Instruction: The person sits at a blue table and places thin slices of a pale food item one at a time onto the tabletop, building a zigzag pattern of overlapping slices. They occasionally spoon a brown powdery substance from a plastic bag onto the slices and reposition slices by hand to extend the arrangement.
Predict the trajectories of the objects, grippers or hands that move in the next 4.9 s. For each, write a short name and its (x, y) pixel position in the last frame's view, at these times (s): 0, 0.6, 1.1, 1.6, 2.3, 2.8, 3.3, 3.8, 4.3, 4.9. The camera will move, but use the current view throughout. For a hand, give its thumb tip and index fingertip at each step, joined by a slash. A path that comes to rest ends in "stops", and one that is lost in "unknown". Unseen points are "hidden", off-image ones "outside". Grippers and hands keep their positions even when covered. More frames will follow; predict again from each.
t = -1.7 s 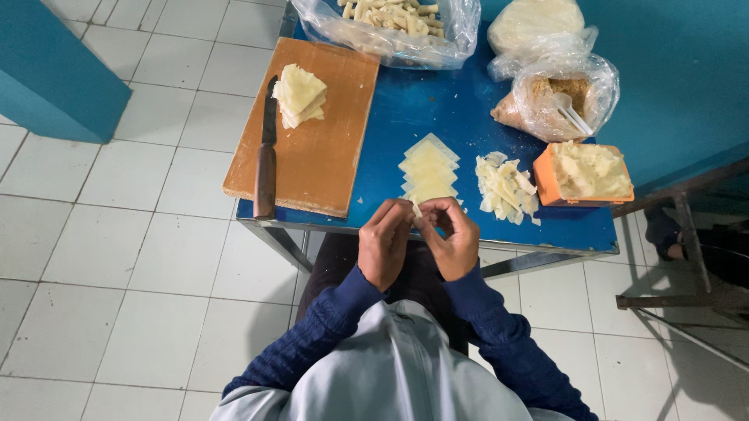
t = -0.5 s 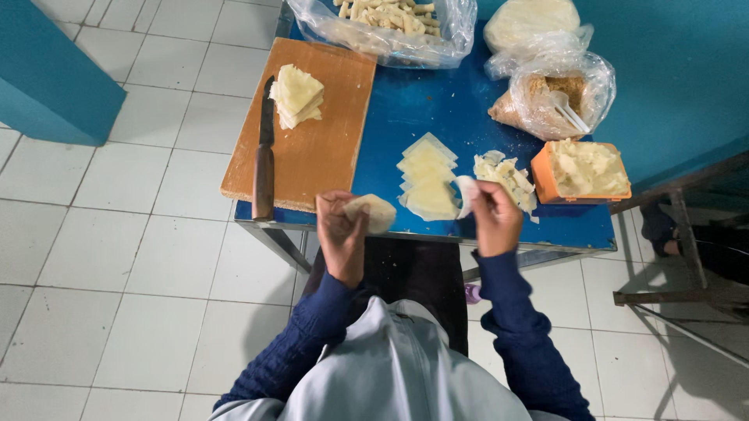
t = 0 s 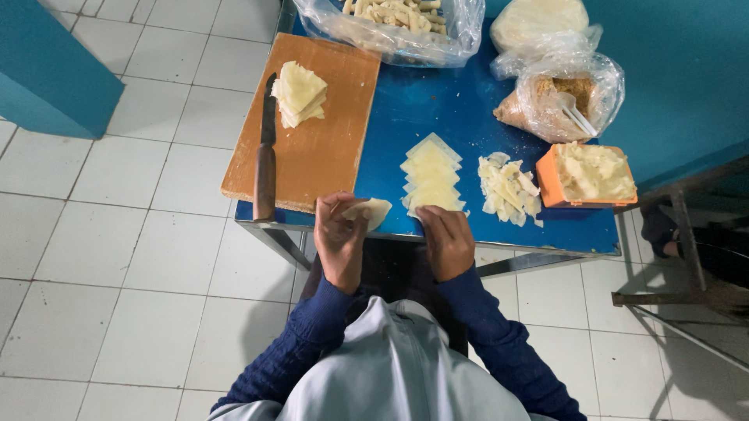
thin pale slice: (370, 213) (433, 230) (428, 222) (438, 223) stops
left hand: (369, 214)/(350, 199) (414, 228)/(414, 204) (412, 219)/(411, 190) (411, 231)/(422, 212) (406, 225)/(416, 210) (407, 227)/(415, 207) (422, 249)/(421, 207) (420, 240)/(418, 201) (435, 233)/(418, 209) (437, 234)/(419, 207)
right hand: (425, 219)/(419, 208) (442, 225)/(445, 223) (436, 217)/(446, 203) (562, 201)/(577, 182) (546, 202)/(559, 193) (539, 207)/(565, 187) (467, 224)/(437, 203) (483, 225)/(433, 206) (472, 202)/(432, 177) (464, 191)/(435, 164)

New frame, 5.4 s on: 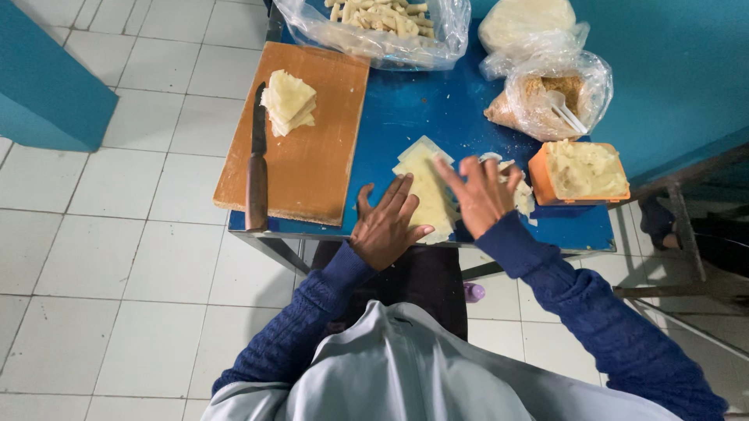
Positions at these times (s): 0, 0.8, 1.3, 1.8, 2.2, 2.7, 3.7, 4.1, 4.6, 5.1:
left hand: (428, 229)/(411, 203) (428, 224)/(410, 202) (423, 208)/(410, 177) (425, 209)/(410, 171) (425, 209)/(410, 170) (425, 208)/(410, 171) (422, 208)/(407, 171) (418, 195)/(409, 170) (404, 217)/(401, 188) (397, 227)/(398, 201)
right hand: (469, 187)/(434, 159) (582, 205)/(560, 187) (514, 185)/(483, 171) (472, 169)/(440, 150) (468, 162)/(421, 151) (461, 166)/(419, 148) (452, 150)/(420, 138) (574, 92)/(567, 93) (574, 118)/(571, 110) (556, 120)/(561, 113)

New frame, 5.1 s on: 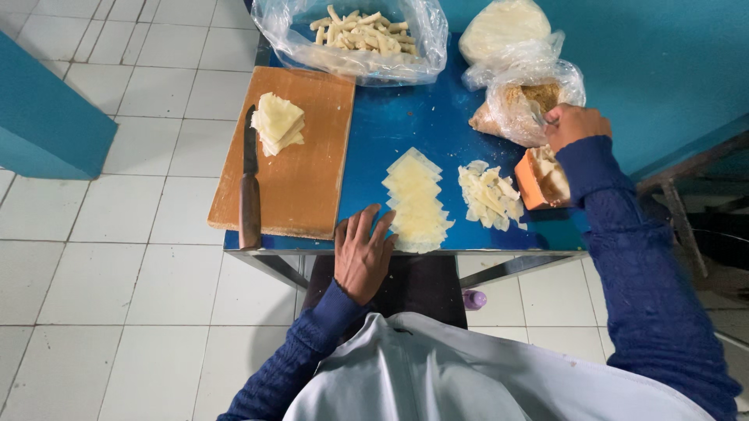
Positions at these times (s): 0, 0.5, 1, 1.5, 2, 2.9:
small white plastic spoon: (544, 118) (545, 103) (548, 117) (445, 245) (434, 241) (554, 125)
left hand: (392, 238)/(390, 212) (392, 240)/(381, 221) (397, 238)/(384, 232) (398, 241)/(388, 240) (403, 236)/(399, 234) (407, 243)/(410, 225)
right hand: (542, 126)/(547, 118) (540, 95)/(543, 93) (561, 125)/(557, 116) (462, 252)/(454, 243) (473, 259)/(454, 243) (459, 252)/(453, 242)

